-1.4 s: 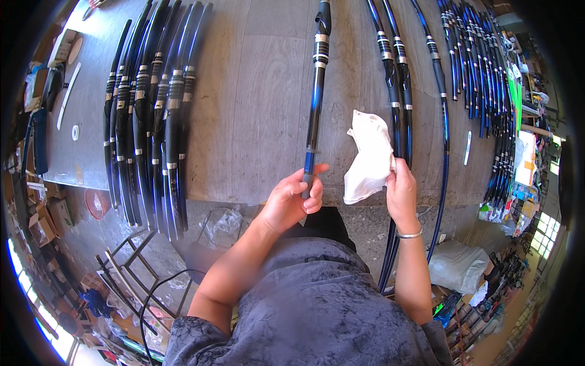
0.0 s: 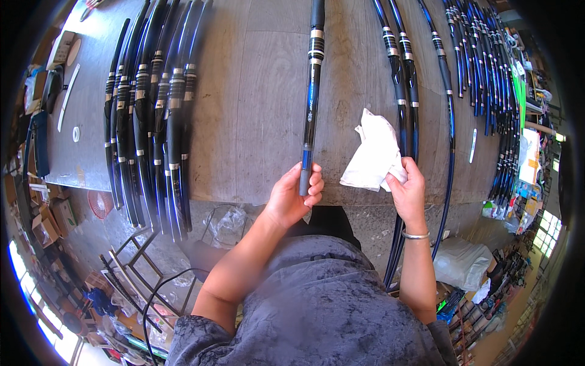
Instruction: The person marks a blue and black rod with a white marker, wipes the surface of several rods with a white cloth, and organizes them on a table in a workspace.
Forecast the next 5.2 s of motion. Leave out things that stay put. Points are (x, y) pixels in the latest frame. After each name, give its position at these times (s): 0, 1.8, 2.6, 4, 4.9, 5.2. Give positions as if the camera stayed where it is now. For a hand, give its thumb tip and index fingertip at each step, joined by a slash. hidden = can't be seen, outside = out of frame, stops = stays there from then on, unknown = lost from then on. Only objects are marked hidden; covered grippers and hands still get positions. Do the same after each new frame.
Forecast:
white cloth: (375, 156) (375, 157) (374, 158) (383, 170) (365, 157) (366, 156)
left hand: (299, 163)/(315, 168) (293, 167)/(312, 162) (302, 168)/(315, 163) (308, 170)/(319, 160) stops
right hand: (388, 173)/(395, 169) (392, 178)/(406, 158) (389, 190)/(401, 173) (407, 168)/(419, 158) (409, 165)/(406, 163) (409, 166)/(414, 161)

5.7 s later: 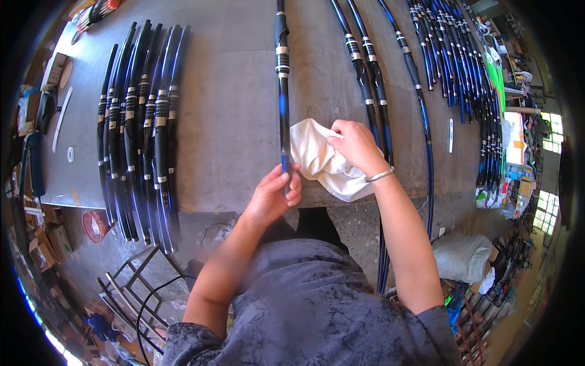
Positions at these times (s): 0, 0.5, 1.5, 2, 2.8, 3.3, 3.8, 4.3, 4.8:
white cloth: (324, 160) (345, 145) (347, 163) (347, 162) (343, 170) stops
blue and black rod: (282, 71) (282, 69) (281, 71) (280, 71) (310, 40) (343, 33) (353, 34) (368, 40) (381, 45)
left hand: (286, 173)/(298, 166) (287, 173)/(299, 167) (290, 177)/(297, 167) (291, 177)/(296, 168) (296, 182)/(313, 161) (308, 190)/(332, 165) (319, 200)/(337, 161) (327, 210)/(332, 165) (327, 206)/(329, 168)
right hand: (333, 140)/(337, 132) (361, 112)/(356, 112) (302, 176)/(293, 166) (301, 177)/(293, 168) (332, 145)/(345, 118) (331, 105)/(325, 88) (340, 102)/(334, 87) (352, 103)/(347, 89) (359, 105)/(355, 91)

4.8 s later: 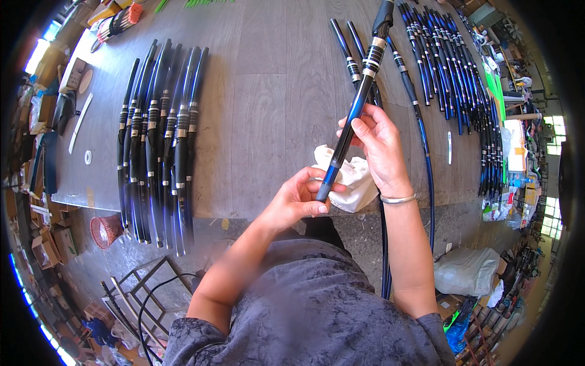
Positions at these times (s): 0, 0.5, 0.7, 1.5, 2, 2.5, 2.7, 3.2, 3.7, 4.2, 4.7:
blue and black rod: (371, 66) (374, 109) (385, 147) (394, 181) (486, 155) (492, 153) (486, 161) (505, 163) (505, 161) (499, 162) (505, 165)
left hand: (329, 210)/(330, 177) (328, 217)/(340, 184) (323, 230)/(338, 202) (311, 155)/(312, 142) (324, 118)/(319, 94) (449, 109)/(449, 97) (433, 137)/(424, 134) (404, 129)/(403, 116) (306, 130)/(296, 112) (311, 131)/(300, 113) (320, 138)/(315, 116)
right hand: (354, 120)/(351, 108) (381, 147)/(384, 126) (447, 127)/(460, 98) (441, 200)/(449, 196) (478, 213)/(481, 217) (485, 211)/(490, 209) (501, 199)/(509, 200) (483, 174)/(481, 169) (500, 172)/(502, 173) (495, 171)/(501, 167) (466, 180)/(471, 176)

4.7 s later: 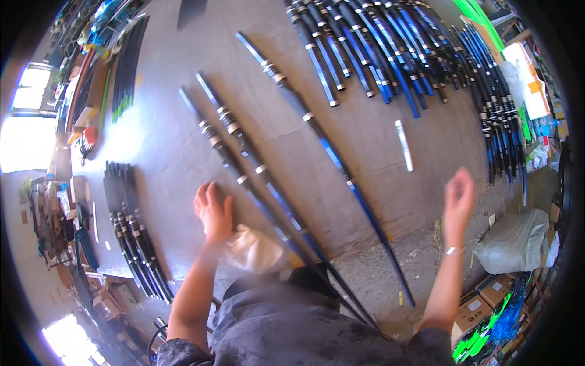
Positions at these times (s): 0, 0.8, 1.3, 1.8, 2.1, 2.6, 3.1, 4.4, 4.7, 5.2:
blue and black rod: (251, 190) (250, 188) (230, 205) (224, 222) (212, 212) (202, 218) (180, 223) (244, 155) (213, 124) (206, 116)
left hand: (226, 203)/(213, 186) (217, 209)/(222, 197) (180, 179)/(195, 188) (179, 179)/(196, 195) (168, 178)/(182, 189) (158, 183)/(173, 193) (147, 201)/(158, 217) (196, 248)/(215, 259) (183, 245)/(211, 252) (192, 262)/(209, 261)
right hand: (451, 183)/(459, 173) (311, 287)/(320, 282) (293, 316)/(304, 310) (276, 324)/(281, 332) (269, 322)/(270, 330) (320, 335)/(326, 338) (289, 340)/(293, 351) (178, 244)/(188, 201) (153, 197)/(157, 176) (160, 173)/(166, 162)

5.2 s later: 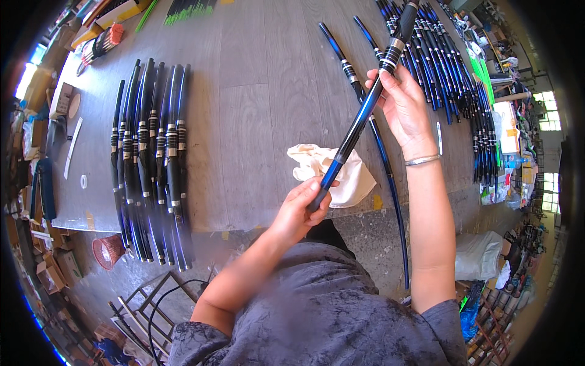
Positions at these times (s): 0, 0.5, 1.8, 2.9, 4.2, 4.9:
blue and black rod: (390, 60) (386, 60) (356, 58) (351, 65) (154, 163) (145, 144)
left hand: (317, 182)/(336, 183) (321, 192)/(335, 188) (313, 191)/(332, 190) (320, 205)/(336, 196) (161, 201)/(149, 194) (153, 181)/(145, 177)
right hand: (385, 72)/(383, 68) (379, 72)/(378, 66) (351, 70)/(350, 64) (344, 79)/(344, 71) (398, 177)/(403, 158) (399, 200)/(404, 188)

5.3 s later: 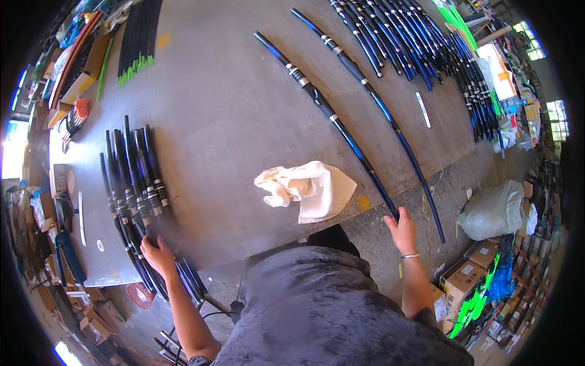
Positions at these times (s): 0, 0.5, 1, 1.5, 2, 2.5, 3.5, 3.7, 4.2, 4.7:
blue and black rod: (346, 135) (324, 129) (289, 164) (276, 168) (268, 169) (260, 174) (387, 133) (401, 116) (369, 37) (340, 46)
left hand: (158, 238)/(146, 236) (218, 142)/(231, 137) (233, 109)/(246, 123) (217, 112)/(230, 124) (216, 117)/(227, 129) (234, 135)/(246, 146) (272, 183)/(289, 188) (298, 182)/(320, 190) (293, 211)/(314, 205) (297, 227)/(304, 213)
right hand: (386, 218)/(397, 212) (389, 221)/(398, 220) (394, 260)/(407, 258) (387, 267)/(396, 264) (404, 261)/(416, 261) (390, 264)/(399, 280) (536, 164)/(547, 129) (375, 155)/(378, 111) (358, 50)/(345, 50) (333, 58)/(320, 59)

